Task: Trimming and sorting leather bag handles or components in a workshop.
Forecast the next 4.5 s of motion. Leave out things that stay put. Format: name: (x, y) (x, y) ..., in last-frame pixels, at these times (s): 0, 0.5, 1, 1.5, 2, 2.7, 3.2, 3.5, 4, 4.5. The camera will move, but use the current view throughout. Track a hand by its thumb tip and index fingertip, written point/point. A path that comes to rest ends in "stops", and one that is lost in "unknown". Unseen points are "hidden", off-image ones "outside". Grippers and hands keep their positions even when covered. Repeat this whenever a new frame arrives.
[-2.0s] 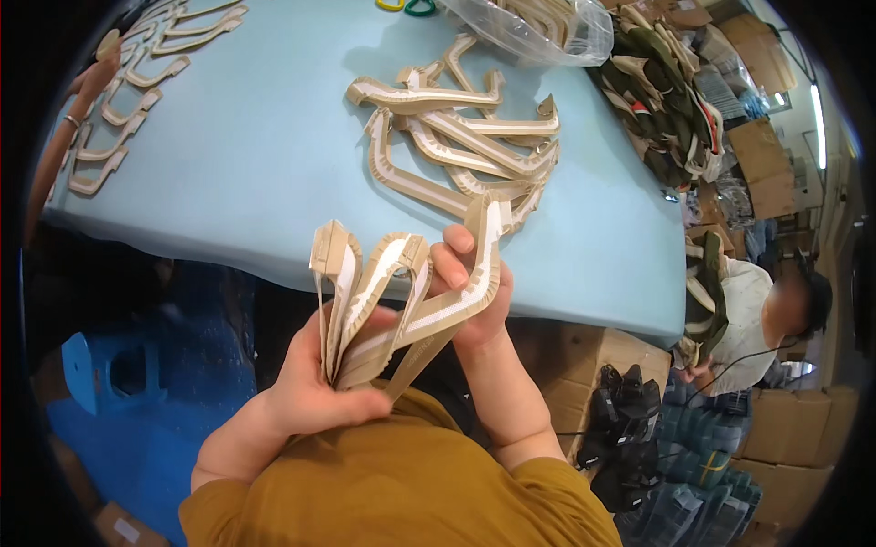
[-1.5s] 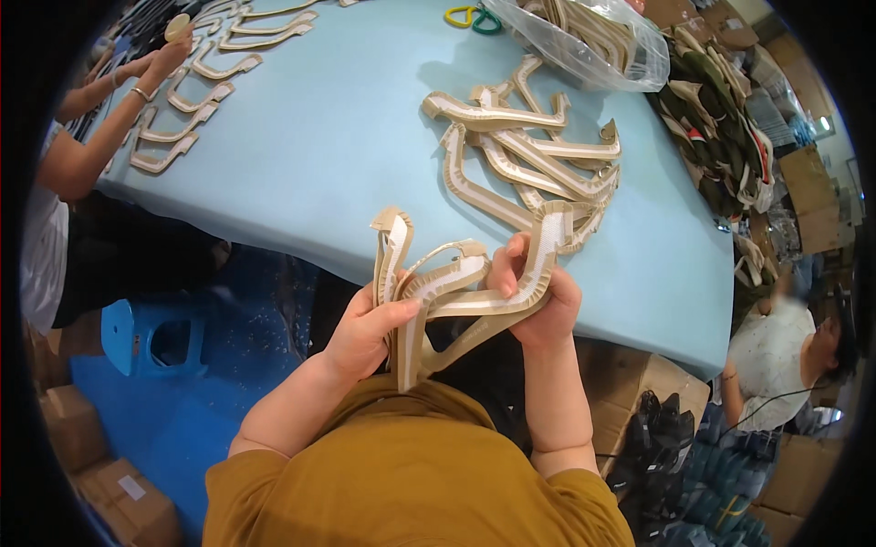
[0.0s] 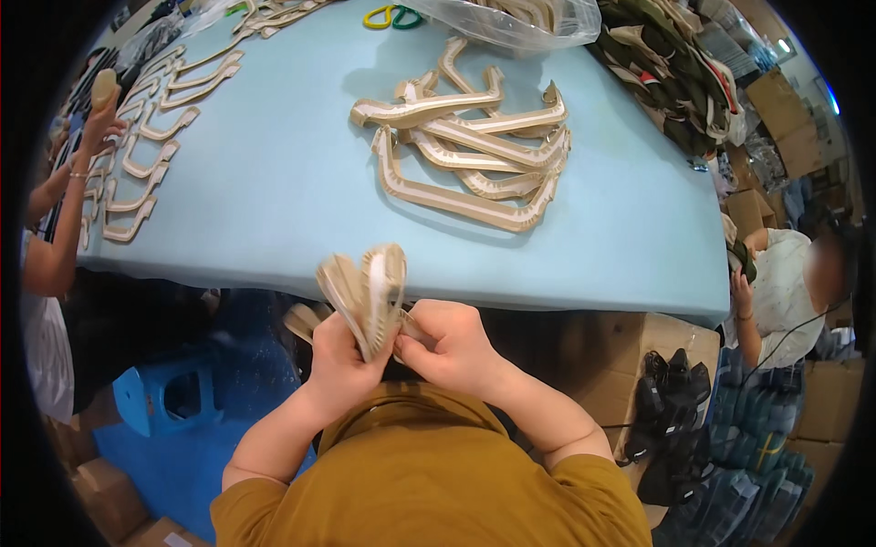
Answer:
bunch of beige leather straps: (367, 308) (365, 303) (391, 300) (374, 284) (342, 304) (305, 335) (306, 339) (298, 316) (281, 319) (242, 293)
beige and white leather strap: (411, 331) (411, 318) (423, 343) (413, 308) (415, 305) (308, 267) (314, 268) (317, 270) hidden hidden
left hand: (392, 336)/(389, 326) (395, 309)/(395, 312) (407, 333)/(404, 318) (403, 309)/(398, 311) (384, 346)/(382, 312) (247, 246)/(274, 230) (244, 243)/(268, 227) (243, 247)/(270, 234) (243, 263)/(269, 234) (218, 281)/(237, 243)
right hand: (401, 345)/(422, 345) (409, 326)/(403, 326) (408, 348)/(401, 345) (401, 327)/(404, 338) (422, 281)/(415, 309) (425, 267)/(393, 290) (393, 335)/(384, 293) (388, 335)/(387, 319) (468, 175)/(473, 172) (498, 82)/(510, 91)

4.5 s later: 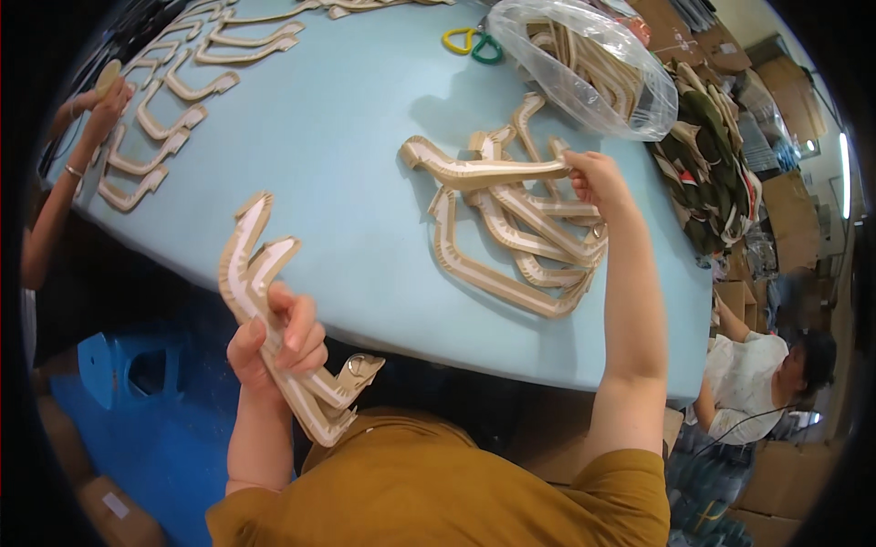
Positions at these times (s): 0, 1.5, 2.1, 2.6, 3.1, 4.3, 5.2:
bunch of beige leather straps: (285, 349) (406, 316) (420, 327) (430, 342) (441, 336) (434, 352) (458, 374)
beige and white leather strap: (486, 280) (489, 346) (530, 357) (530, 365) (526, 354) (530, 374) (489, 337)
left hand: (253, 326)/(285, 289) (439, 324)/(447, 293) (448, 354)/(443, 348) (459, 365)/(453, 360) (452, 375)/(451, 369) (449, 395)/(453, 383) (490, 392)/(492, 369)
right hand: (566, 155)/(572, 166) (456, 328)/(456, 321) (470, 368)/(483, 361) (483, 377)/(487, 371) (468, 384)/(469, 371) (596, 332)/(606, 331) (520, 364)/(536, 354)

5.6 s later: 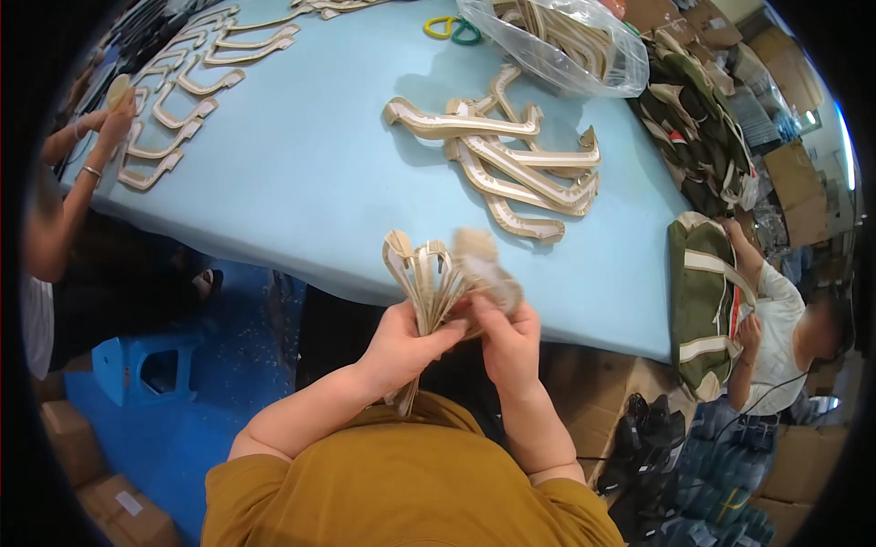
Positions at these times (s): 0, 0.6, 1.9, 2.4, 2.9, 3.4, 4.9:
bunch of beige leather straps: (424, 301) (404, 290) (325, 211) (327, 221) (361, 249) (368, 257) (372, 266)
beige and white leather strap: (486, 273) (412, 238) hidden hidden hidden hidden hidden
beige and white leather strap: (460, 126) (460, 126) (453, 177) (379, 255) (405, 285) (411, 304) (414, 298)
left hand: (457, 321)/(463, 305) (451, 328)/(451, 286) (367, 201)/(383, 194) (375, 216)/(369, 231) (394, 280)/(394, 276) (396, 280)/(398, 278) (404, 261)/(404, 272)
right hand: (483, 302)/(471, 286) (428, 263)/(435, 252) (447, 191)/(467, 189) (398, 268)/(405, 257) (408, 286)/(412, 263) (414, 288)/(414, 290) (417, 295)/(416, 302)

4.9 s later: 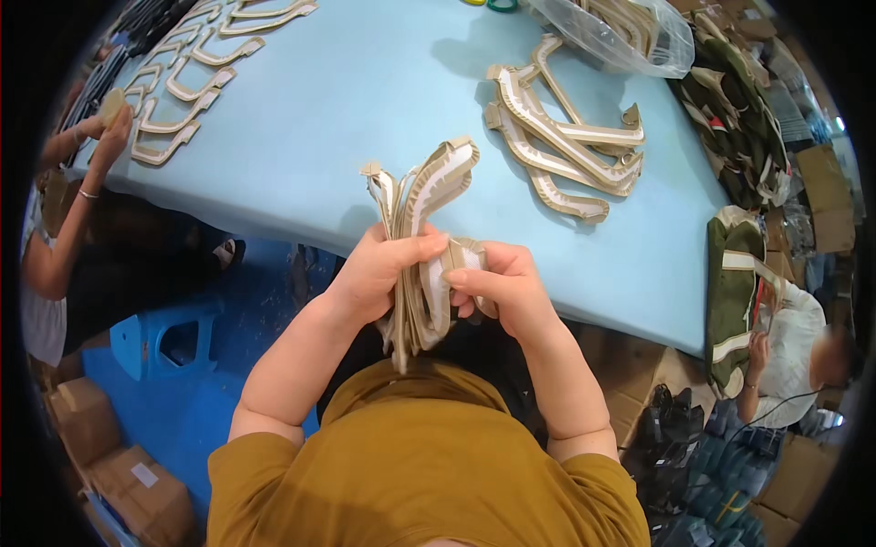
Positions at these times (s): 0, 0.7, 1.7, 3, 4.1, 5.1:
bunch of beige leather straps: (408, 239) (410, 242) (415, 290) (325, 308) (380, 262) (386, 250)
beige and white leather strap: (449, 273) (460, 273) (460, 242) (338, 270) (435, 193) (440, 177)
left hand: (443, 235)/(442, 247) (451, 240)/(453, 249) (469, 337)/(461, 268) (296, 202)/(321, 189) (440, 281)/(437, 277) (439, 277)/(435, 264)
right hand: (456, 273)/(454, 280) (450, 271)/(443, 269) (489, 201)/(462, 201) (426, 329)/(426, 299) (446, 298)/(441, 288) (449, 293)/(442, 274)

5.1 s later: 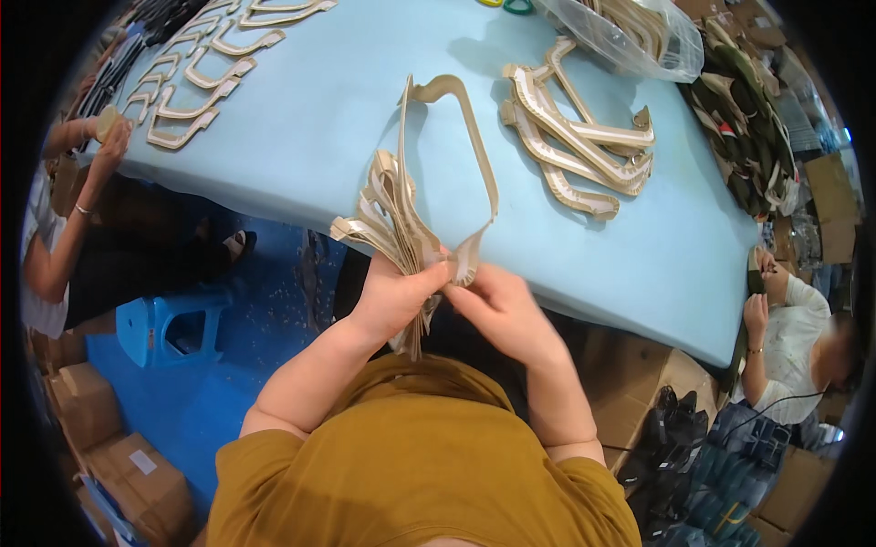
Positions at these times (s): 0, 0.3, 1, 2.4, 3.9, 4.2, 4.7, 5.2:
bunch of beige leather straps: (400, 239) (430, 260) (377, 202) (216, 289) (331, 267) (328, 224) (333, 217) (331, 226)
beige and white leather strap: (454, 171) (493, 199) (423, 182) hidden hidden hidden hidden hidden
left hand: (451, 268)/(447, 256) (454, 311)/(464, 263) (414, 236)/(422, 216) (200, 273)/(208, 264) (308, 219)/(318, 211) (330, 204)/(341, 200) (342, 212)/(353, 210) (344, 208)/(354, 205)
right hand: (461, 283)/(454, 266) (498, 211)/(484, 188) (440, 283)/(431, 256) (436, 322)/(422, 304) (623, 208)/(630, 188) (669, 129)/(669, 131) (565, 99)/(579, 99) (581, 157)/(588, 141)

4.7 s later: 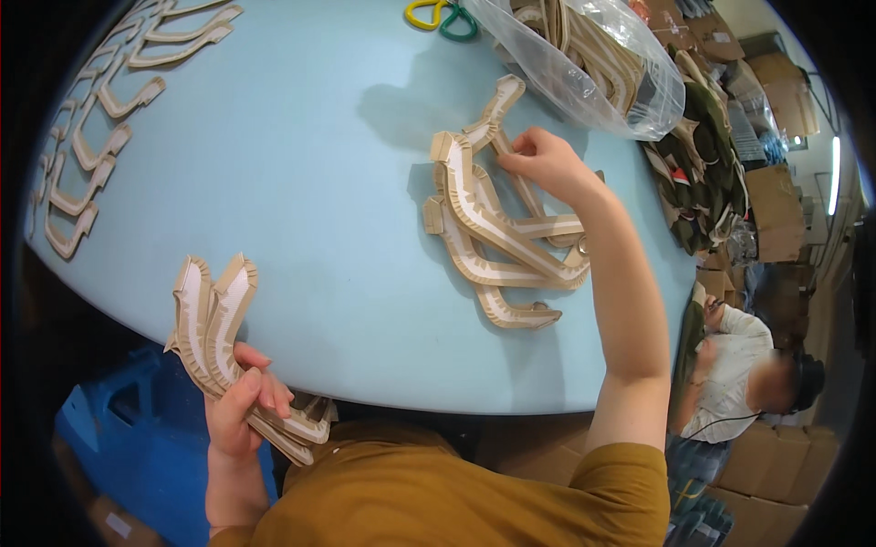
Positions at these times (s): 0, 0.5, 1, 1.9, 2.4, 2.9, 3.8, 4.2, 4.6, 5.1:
bunch of beige leather straps: (239, 376) (240, 385) (258, 402) (308, 408) (293, 453) (300, 441) (301, 424) (291, 425) (295, 429) (320, 417)
beige and white leather strap: (500, 230) (497, 215) (689, 188) (644, 340) (457, 411) (425, 406) (437, 373) (417, 388) (427, 381) (430, 374)
left hand: (248, 372)/(258, 358) (248, 366)/(258, 352) (242, 361)/(250, 344) (374, 445)/(349, 374) (363, 475)/(346, 447) (351, 449)/(350, 427) (349, 428)/(340, 394) (331, 422)/(326, 396) (335, 425)/(328, 404) (364, 422)/(357, 409)
right hand: (503, 162)/(519, 157) (520, 251)/(529, 229) (674, 184)/(656, 171) (674, 276)/(675, 279) (490, 315)/(431, 319) (385, 441)/(367, 420) (366, 419)/(342, 405) (396, 434)/(413, 413) (387, 434)/(392, 420) (385, 418)/(377, 418)

